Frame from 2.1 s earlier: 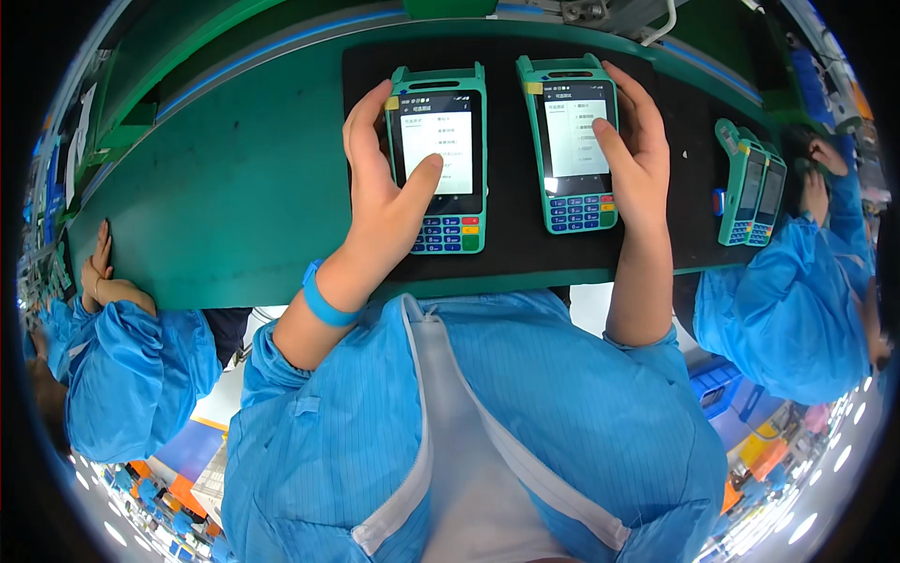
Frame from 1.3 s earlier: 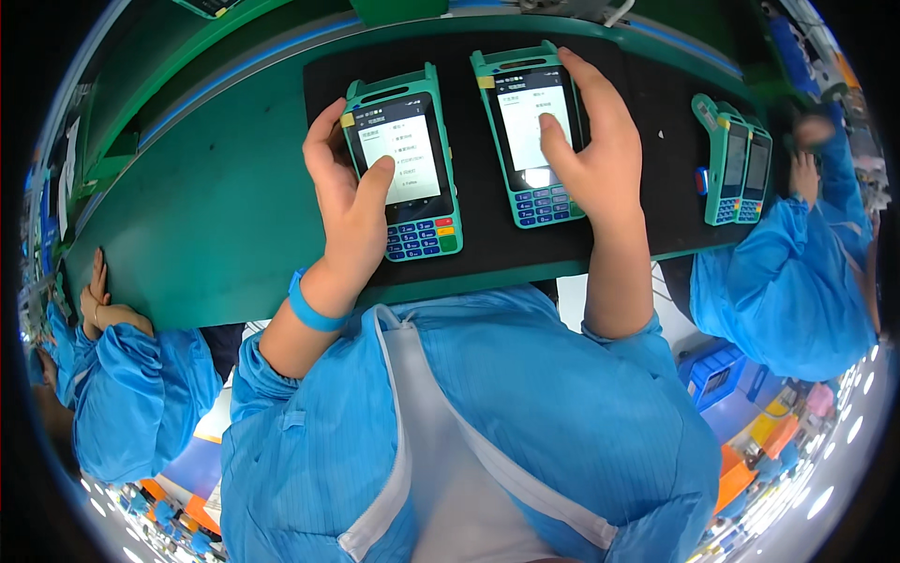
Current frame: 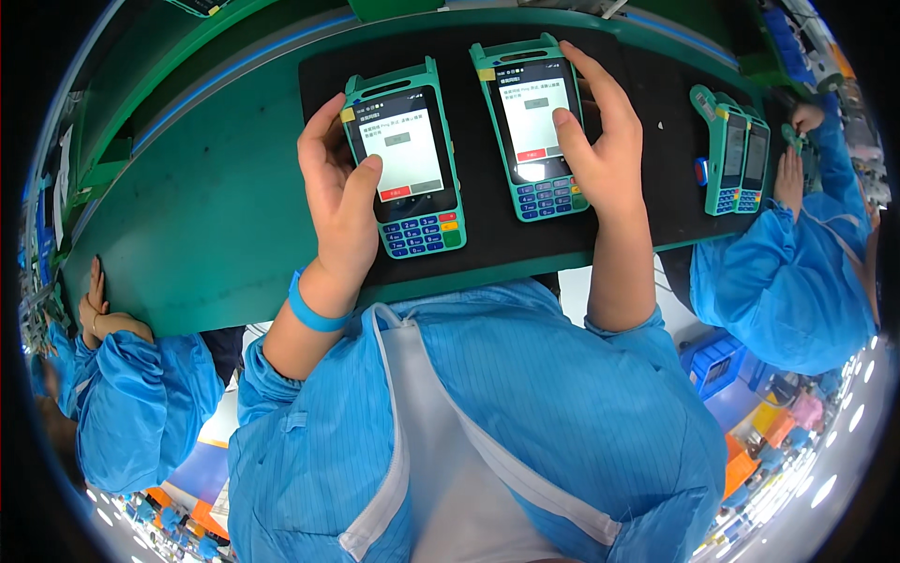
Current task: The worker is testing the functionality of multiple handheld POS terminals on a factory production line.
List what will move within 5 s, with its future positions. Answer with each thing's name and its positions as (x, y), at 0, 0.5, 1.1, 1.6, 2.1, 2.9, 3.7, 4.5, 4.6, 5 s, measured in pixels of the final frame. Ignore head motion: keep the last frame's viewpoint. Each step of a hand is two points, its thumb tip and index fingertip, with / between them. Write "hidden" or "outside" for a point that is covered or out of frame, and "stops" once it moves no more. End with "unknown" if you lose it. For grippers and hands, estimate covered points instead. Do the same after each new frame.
left hand: (375, 160)/(341, 97) (358, 150)/(316, 90) outside outside outside outside (263, 39)/outside (362, 112)/(331, 22) (399, 173)/(374, 61) (413, 192)/(374, 76)
right hand: (556, 117)/(566, 52) (566, 120)/(565, 54) (572, 115)/(568, 56) (571, 115)/(565, 56) (573, 113)/(567, 57) (571, 113)/(566, 56) (571, 115)/(568, 56) (565, 117)/(565, 54) (562, 124)/(564, 52) (569, 153)/(564, 53)

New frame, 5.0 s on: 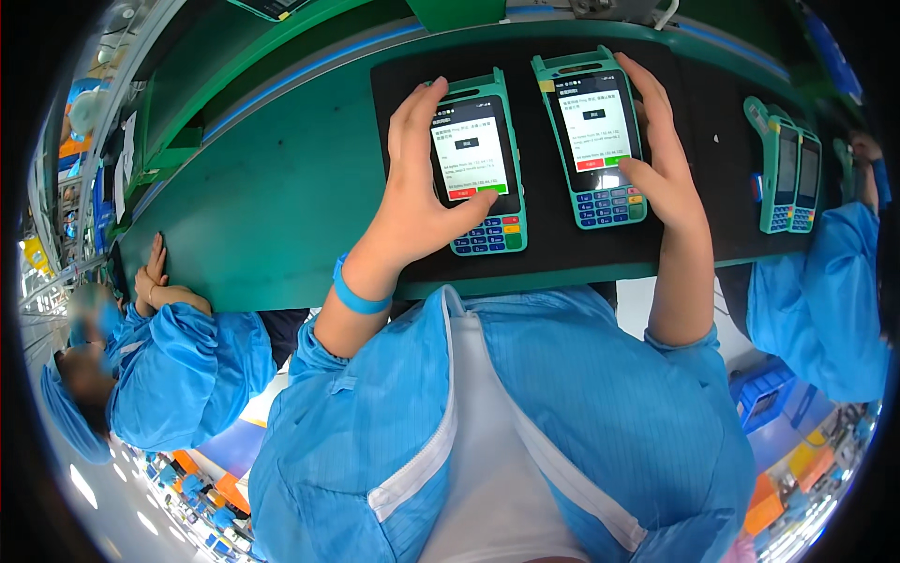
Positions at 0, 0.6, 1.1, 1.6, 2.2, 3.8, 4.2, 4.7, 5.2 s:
left hand: (481, 193)/(445, 84) (474, 179)/(442, 87) (466, 143)/(450, 93) (462, 144)/(451, 95) (457, 148)/(451, 94) (431, 143)/(423, 91) (462, 153)/(426, 91) (475, 174)/(443, 86) (404, 144)/(394, 105)
right hand: (627, 163)/(620, 65) (624, 159)/(621, 64) (622, 124)/(618, 65) (613, 107)/(619, 62) (626, 115)/(622, 67) (627, 114)/(617, 65) (630, 119)/(620, 70) (621, 136)/(621, 65) (792, 72)/(799, 54)

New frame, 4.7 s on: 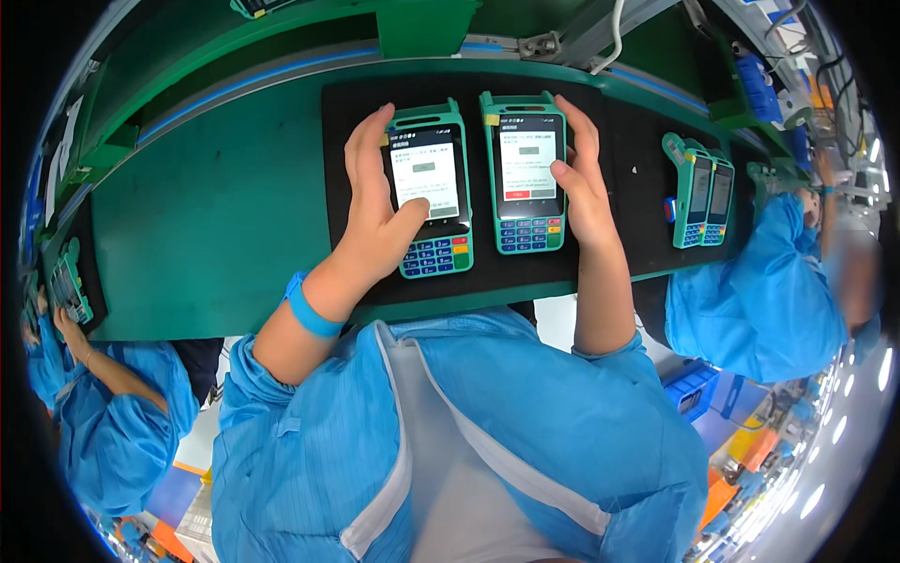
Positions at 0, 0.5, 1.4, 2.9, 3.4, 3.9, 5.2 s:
white paper roll: hidden hidden hidden hidden hidden (734, 59) (544, 102)
left hand: (412, 200)/(391, 112) (342, 166)/(335, 126) (319, 180)/(323, 162) (323, 183)/(330, 170) (326, 184)/(334, 168) (328, 177)/(334, 154) (371, 81)/(368, 30)
right hand: (550, 168)/(556, 104) (714, 111)/(724, 94) (763, 100)/(760, 79) (732, 42)/(733, 42) (732, 49)/(733, 48) (736, 72)/(733, 58) (544, 79)/(525, 95)

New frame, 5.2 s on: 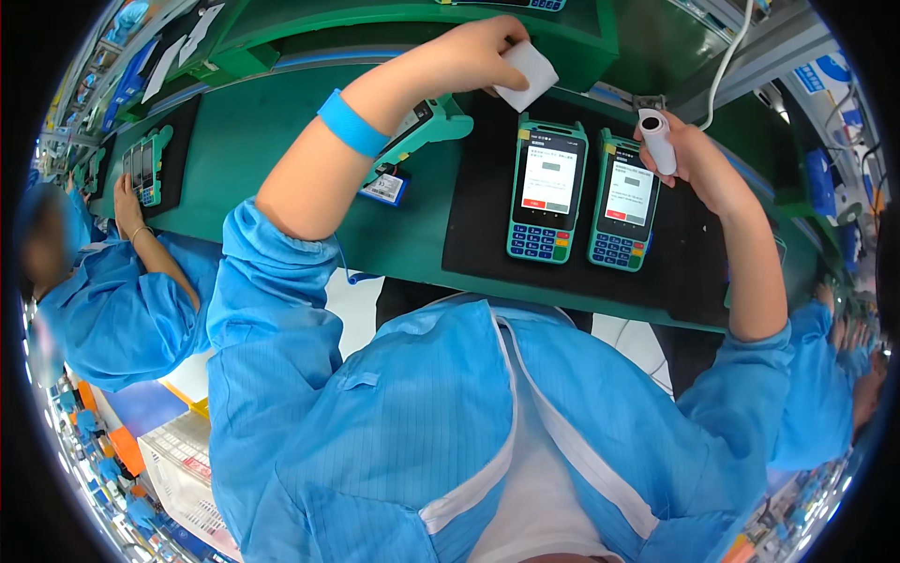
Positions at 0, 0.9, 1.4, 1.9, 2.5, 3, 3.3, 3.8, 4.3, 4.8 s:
green POS terminal: (408, 135) (408, 135) (408, 135) (408, 135) (408, 135) (408, 135) (408, 135) (398, 129) (485, 153) (490, 163)
white paper roll: (657, 141) (638, 114) (639, 113) (635, 112) (629, 126) (631, 131) (642, 140) stops
white paper roll: (525, 75) (551, 114) (553, 122) (554, 121) (555, 122) (552, 122) (559, 130) stops
left hand: (525, 88)/(527, 49) (541, 122)/(565, 101) (545, 135)/(556, 118) (543, 135)/(552, 117) (542, 134)/(557, 112) (551, 121)/(556, 109) (537, 107)/(544, 87) (393, 165)/(372, 77) (491, 183)/(455, 85) (469, 98)/(455, 90)
right hand: (657, 126)/(637, 138) (639, 144)/(626, 118) (635, 145)/(627, 128) (633, 140)/(622, 123) (633, 151)/(620, 137) (624, 139)/(618, 132) (625, 130)/(619, 120) (685, 175)/(683, 147) (676, 198)/(685, 174) (673, 200)/(669, 174)

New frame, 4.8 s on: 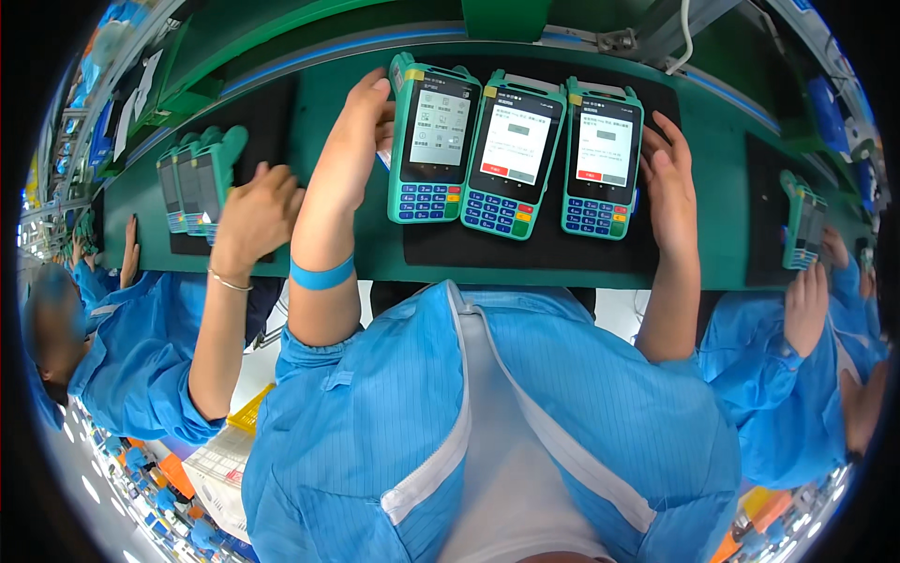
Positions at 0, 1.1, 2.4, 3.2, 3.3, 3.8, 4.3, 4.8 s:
green POS terminal: (435, 142) (433, 146) (480, 148) (547, 163) stops
black mat: (253, 148) (253, 148) (253, 148) (253, 148) (253, 148) (302, 172) (355, 161) (371, 143)
green POS terminal: (214, 180) (214, 180) (214, 180) (214, 180) (214, 180) (292, 178) (372, 159) (367, 148)
green POS terminal: (190, 184) (190, 184) (190, 184) (190, 184) (190, 184) (246, 174) (307, 156) (305, 148)
green POS terminal: (170, 189) (170, 189) (170, 189) (170, 189) (170, 189) (211, 180) (256, 164) (258, 161)
left hand: (390, 79)/(388, 71) (385, 92)/(404, 77) (495, 180)/(422, 83) (217, 154)/(205, 122) (158, 165)/(155, 148) (204, 189)/(200, 182) (231, 177)/(228, 171) outside
right hand: (660, 145)/(655, 114) (674, 146)/(652, 115) (679, 148)/(660, 121) (684, 148)/(666, 123) (685, 148)/(665, 125) (691, 148)/(663, 123) (721, 153)/(692, 128) (733, 164)/(700, 134)

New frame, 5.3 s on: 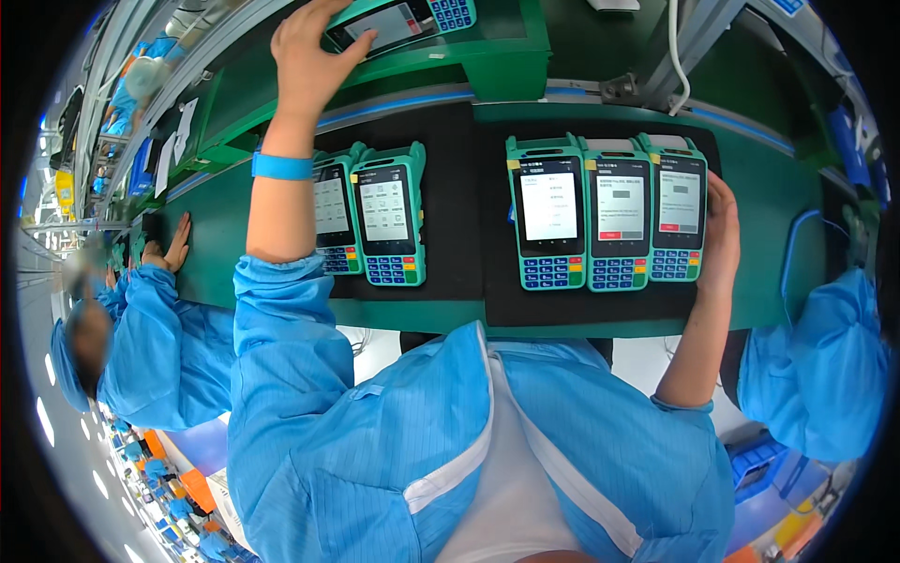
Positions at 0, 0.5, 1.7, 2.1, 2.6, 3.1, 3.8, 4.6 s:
left hand: (368, 29)/outside (564, 220)/(543, 135) (594, 225)/(590, 143) (586, 195)/(590, 146) (597, 178)/(592, 143) (531, 190)/(528, 140) (391, 258)/(387, 232) (341, 234)/(324, 207)
right hand: (735, 200)/(704, 171) (697, 214)/(703, 169) (669, 221)/(700, 168) (680, 201)/(697, 163) (678, 179)/(692, 149) (705, 173)/(696, 150) (734, 176)/(713, 153) (754, 179)/(731, 157)

